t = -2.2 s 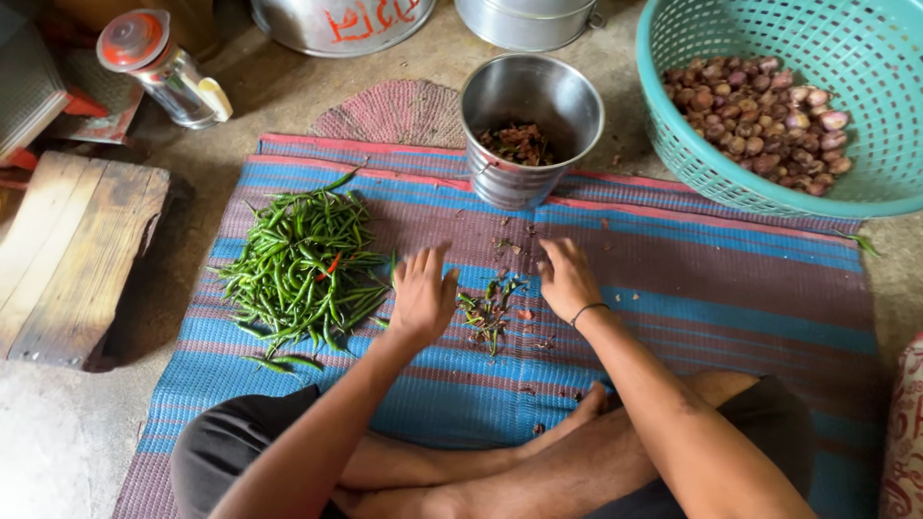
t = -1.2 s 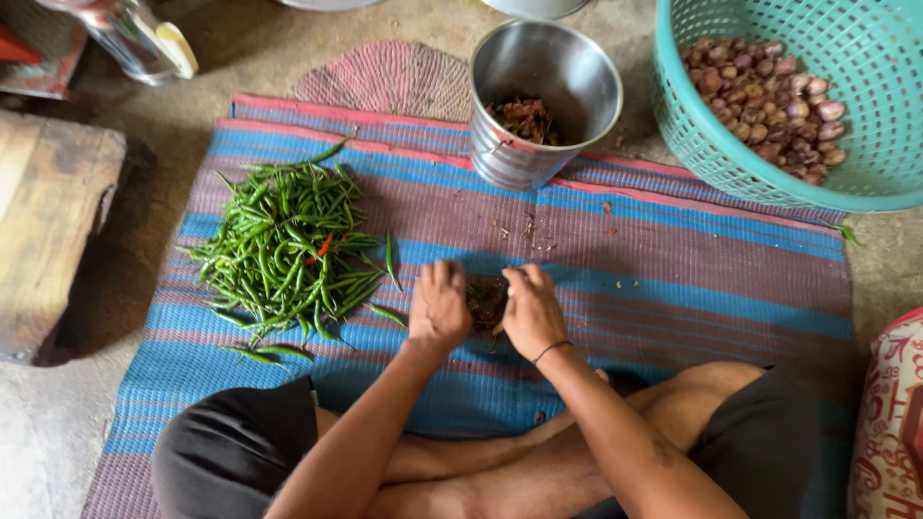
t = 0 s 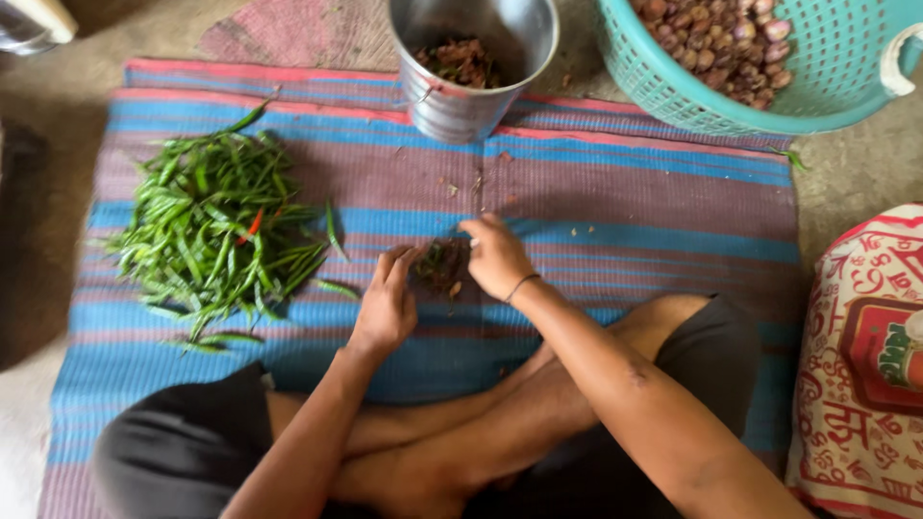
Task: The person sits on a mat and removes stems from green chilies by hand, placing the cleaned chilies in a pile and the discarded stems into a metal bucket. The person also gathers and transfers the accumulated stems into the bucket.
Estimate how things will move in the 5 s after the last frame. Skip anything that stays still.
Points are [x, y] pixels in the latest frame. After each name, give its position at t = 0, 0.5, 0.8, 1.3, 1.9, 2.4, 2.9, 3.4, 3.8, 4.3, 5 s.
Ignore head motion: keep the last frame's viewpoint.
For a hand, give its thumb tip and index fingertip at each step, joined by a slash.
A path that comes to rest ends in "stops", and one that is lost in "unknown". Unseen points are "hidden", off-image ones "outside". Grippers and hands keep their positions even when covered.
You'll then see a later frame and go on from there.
bunch of chili stems: [440, 262] [440, 272] [440, 272] [440, 272] [440, 260] [419, 282] [466, 237] [490, 34] hidden hidden hidden
left hand: [403, 295]/[417, 248] [419, 311]/[411, 272] [415, 314]/[405, 278] [414, 302]/[400, 269] [411, 276]/[408, 251] [390, 283]/[388, 261] [397, 284]/[396, 263] [397, 271]/[394, 252] [394, 267]/[392, 248] [395, 277]/[396, 253] [395, 277]/[395, 256]
right hand: [480, 248]/[465, 228] [492, 359]/[517, 345] [495, 367]/[493, 359] [463, 299]/[474, 282] [458, 254]/[470, 228] [451, 287]/[429, 262] [457, 238]/[452, 230] [483, 14]/outside [481, 19]/[477, 4] [483, 172]/[478, 157] [500, 269]/[495, 264]

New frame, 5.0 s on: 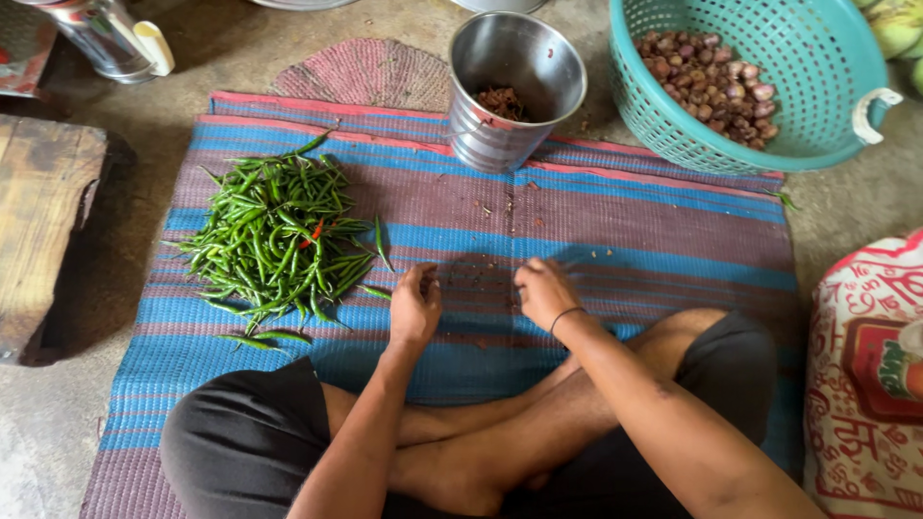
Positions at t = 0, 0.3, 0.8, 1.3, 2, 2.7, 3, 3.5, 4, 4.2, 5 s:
left hand: [433, 284]/[433, 266] [432, 283]/[434, 267] [425, 273]/[423, 256] [430, 270]/[428, 254] [428, 270]/[425, 255] [425, 265]/[421, 250] [428, 267]/[425, 251] [429, 276]/[428, 261] [432, 271]/[431, 255] [435, 270]/[433, 254] [427, 267]/[424, 255]
right hand: [523, 288]/[519, 283] [524, 304]/[515, 294] [458, 271]/[452, 265] [511, 210]/[508, 197] [523, 118]/[531, 94] [489, 217]/[472, 195] [526, 235]/[524, 233] [533, 257]/[532, 245] [524, 209]/[526, 213] [548, 106]/[558, 109] [515, 155]/[536, 97]

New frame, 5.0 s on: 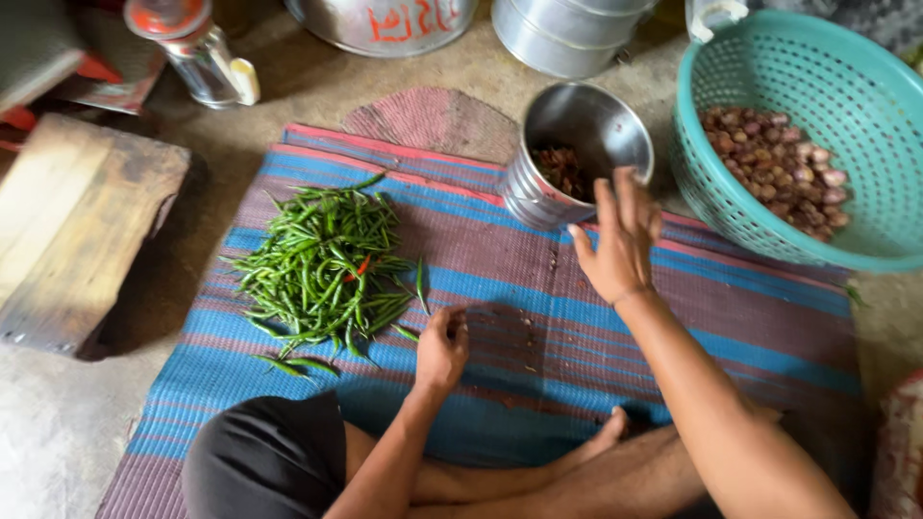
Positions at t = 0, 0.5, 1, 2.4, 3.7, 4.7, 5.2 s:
left hand: [464, 317]/[463, 303] [489, 318]/[478, 328] [734, 315]/[728, 263] [596, 268]/[595, 261] [763, 347]/[716, 300] [722, 289]/[696, 238] [554, 337]/[544, 280]
right hand: [570, 220]/[600, 168] [585, 314]/[601, 275] [621, 311]/[634, 261] [742, 283]/[720, 253] [736, 293]/[690, 273] [641, 293]/[621, 292] [605, 318]/[611, 285]

